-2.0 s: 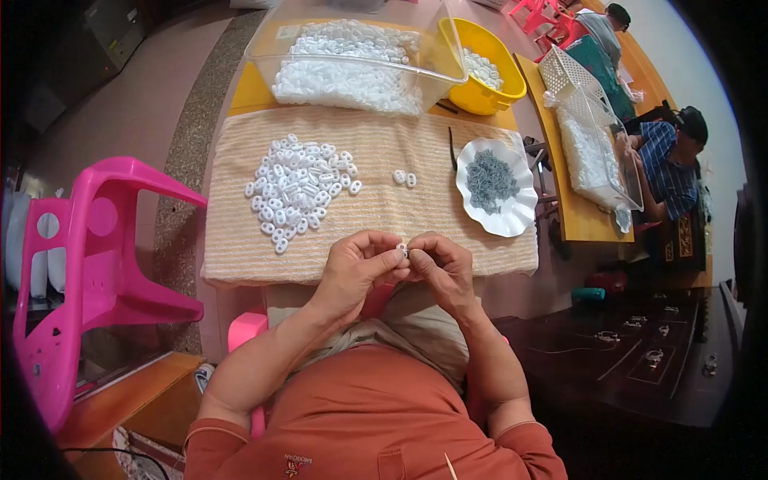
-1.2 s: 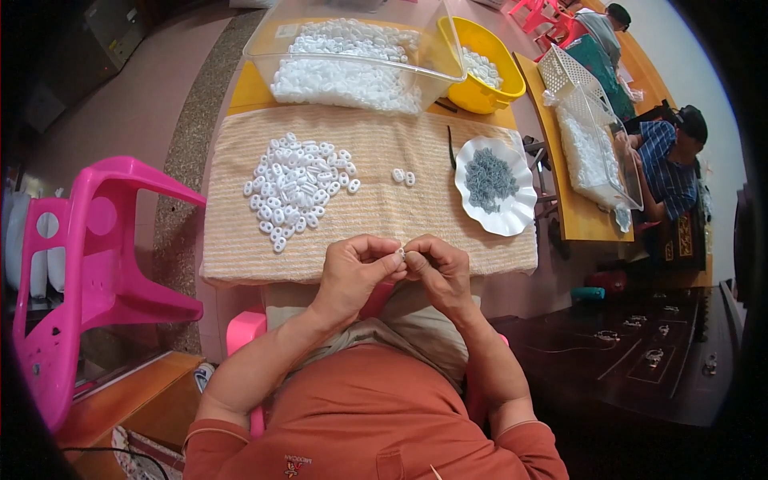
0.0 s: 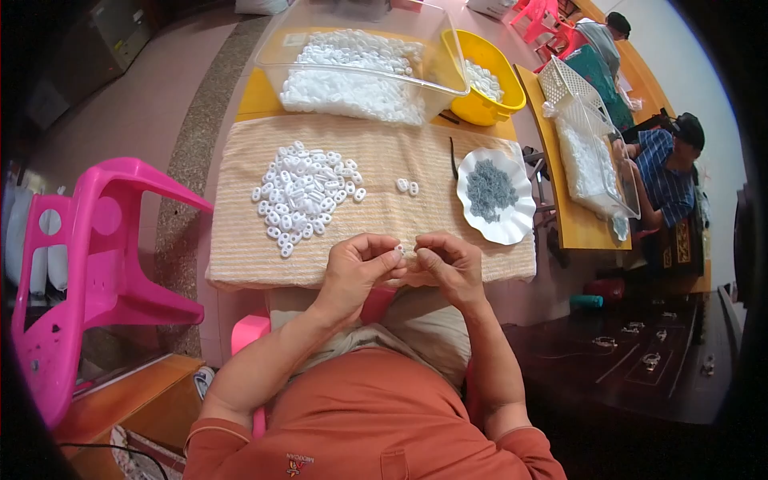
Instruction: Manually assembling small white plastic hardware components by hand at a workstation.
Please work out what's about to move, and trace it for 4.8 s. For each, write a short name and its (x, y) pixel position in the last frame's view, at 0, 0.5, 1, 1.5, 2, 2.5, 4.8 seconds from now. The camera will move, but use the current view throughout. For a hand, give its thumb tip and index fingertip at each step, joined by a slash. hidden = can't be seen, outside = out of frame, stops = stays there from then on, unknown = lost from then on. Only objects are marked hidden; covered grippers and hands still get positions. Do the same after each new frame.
white two-hole oval plastic cover: (414, 188) (414, 188) hidden hidden hidden (411, 240) (405, 244)
right hand: (420, 253)/(416, 245) (424, 197)/(425, 188) (414, 199)/(416, 193) (424, 214)/(423, 208) (428, 222)/(426, 213) (414, 251)/(412, 233) (408, 260)/(402, 241)

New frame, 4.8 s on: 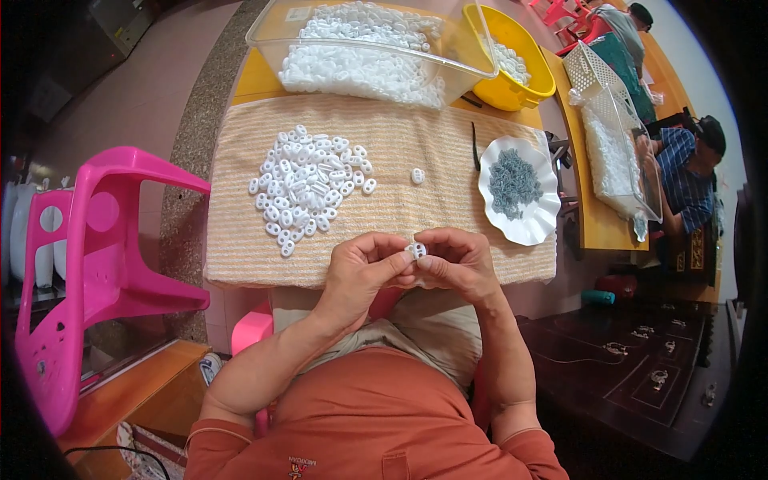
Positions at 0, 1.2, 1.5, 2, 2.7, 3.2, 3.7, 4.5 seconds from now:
white oval plastic half-shell: hidden (413, 258) (414, 255) (418, 262) (415, 263) (424, 252) (496, 187) hidden
white two-hole oval plastic cover: (420, 250) (420, 258) (421, 256) (424, 263) (419, 263) (427, 252) (497, 187) hidden
right hand: (422, 260)/(416, 239) (423, 268)/(414, 244) (422, 267)/(413, 245) (422, 276)/(417, 251) (419, 277)/(414, 255) (433, 257)/(432, 246) (495, 190)/(491, 179) (431, 187)/(430, 176)

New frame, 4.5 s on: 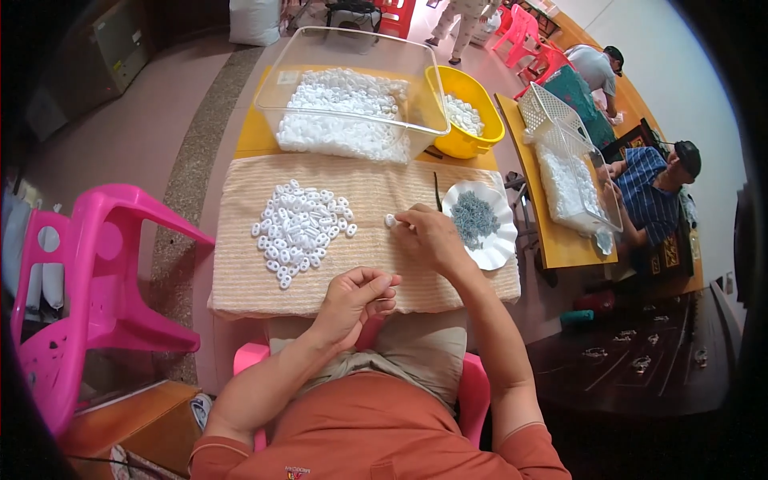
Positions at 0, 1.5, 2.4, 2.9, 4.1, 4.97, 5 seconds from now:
white oval plastic half-shell: (390, 221) (375, 263) (380, 269) hidden hidden hidden hidden
white two-hole oval plastic cover: (391, 221) (399, 262) (382, 263) stops
left hand: (384, 279)/(388, 279) (373, 266)/(374, 256) (379, 273)/(381, 265) (378, 275)/(382, 269) (384, 282)/(386, 278) stops
right hand: (402, 229)/(401, 220) (404, 263)/(396, 259) (390, 283)/(384, 271) (391, 285)/(388, 274) (477, 245)/(476, 238) stops

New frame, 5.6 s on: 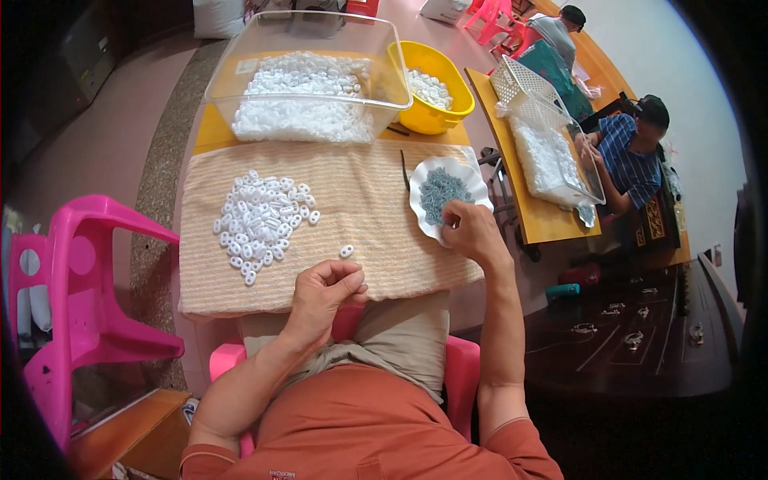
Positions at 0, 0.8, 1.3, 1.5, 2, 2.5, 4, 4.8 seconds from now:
white oval plastic half-shell: hidden hidden (362, 271) (364, 271) (362, 273) (362, 275) (338, 254) (324, 245)
left hand: (360, 275)/(360, 271) (359, 276)/(360, 272) (359, 274)/(360, 268) (359, 275)/(361, 268) (359, 277)/(361, 268) (359, 280)/(360, 271) (336, 259)/(335, 251) (320, 250)/(319, 241)
right hand: (449, 226)/(450, 218) (455, 218)/(456, 215) (419, 243)/(417, 241) (386, 265)/(382, 265) (374, 274)/(371, 275) (370, 275)/(368, 278) (379, 259)/(372, 247) (364, 253)/(368, 248)

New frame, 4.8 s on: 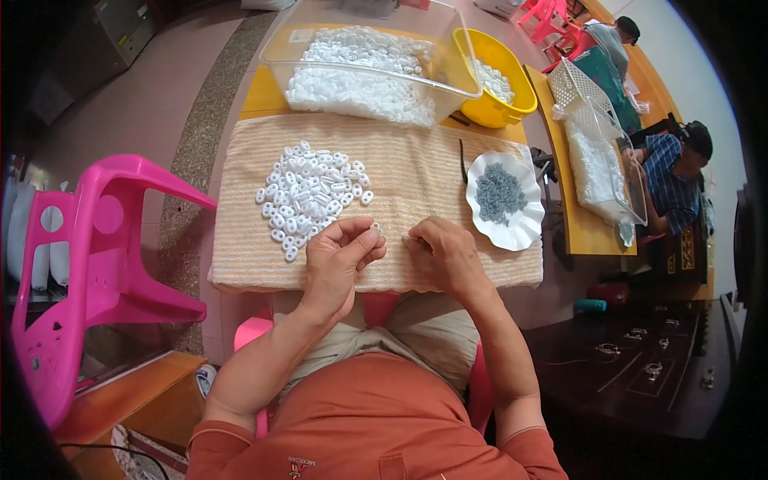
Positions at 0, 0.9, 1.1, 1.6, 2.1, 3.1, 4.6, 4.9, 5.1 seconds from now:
white oval plastic half-shell: (376, 228) (380, 230) (381, 231) (385, 235) (386, 237) (396, 249) stops
left hand: (371, 233)/(370, 223) (376, 234)/(374, 226) (376, 236)/(376, 227) (382, 239)/(381, 230) (382, 241)/(381, 232) (392, 251)/(393, 245) (393, 254)/(395, 250) stops
right hand: (414, 242)/(419, 236) (429, 252)/(428, 241) (427, 247)/(428, 237) (423, 253)/(416, 241) (422, 258)/(410, 242) (421, 254)/(414, 235) (415, 265)/(408, 244) stops

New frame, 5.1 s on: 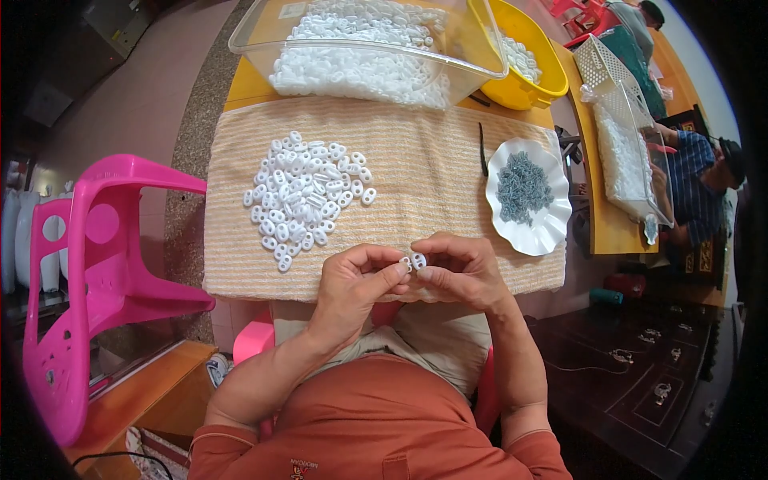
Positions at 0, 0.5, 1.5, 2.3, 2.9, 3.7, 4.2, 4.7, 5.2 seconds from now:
white oval plastic half-shell: (406, 263) (408, 264) (410, 265) (415, 271) (414, 271) (414, 278) (450, 236) hidden hidden
white two-hole oval plastic cover: (419, 260) (417, 262) (417, 265) (421, 272) (421, 271) (418, 279) (452, 236) hidden hidden
left hand: (401, 266)/(401, 257) (402, 266)/(405, 257) (401, 268)/(406, 258) (406, 275)/(411, 266) (410, 273)/(410, 262) (412, 282)/(399, 281) (404, 261)/(403, 266) (403, 259)/(406, 261) (416, 265)/(414, 271)
right hand: (423, 274)/(414, 250) (421, 274)/(412, 251) (420, 275)/(411, 255) (424, 283)/(415, 255) (424, 282)/(414, 258) (423, 295)/(412, 266) (452, 238)/(450, 223) (555, 49)/(554, 43) (430, 163)/(427, 142)

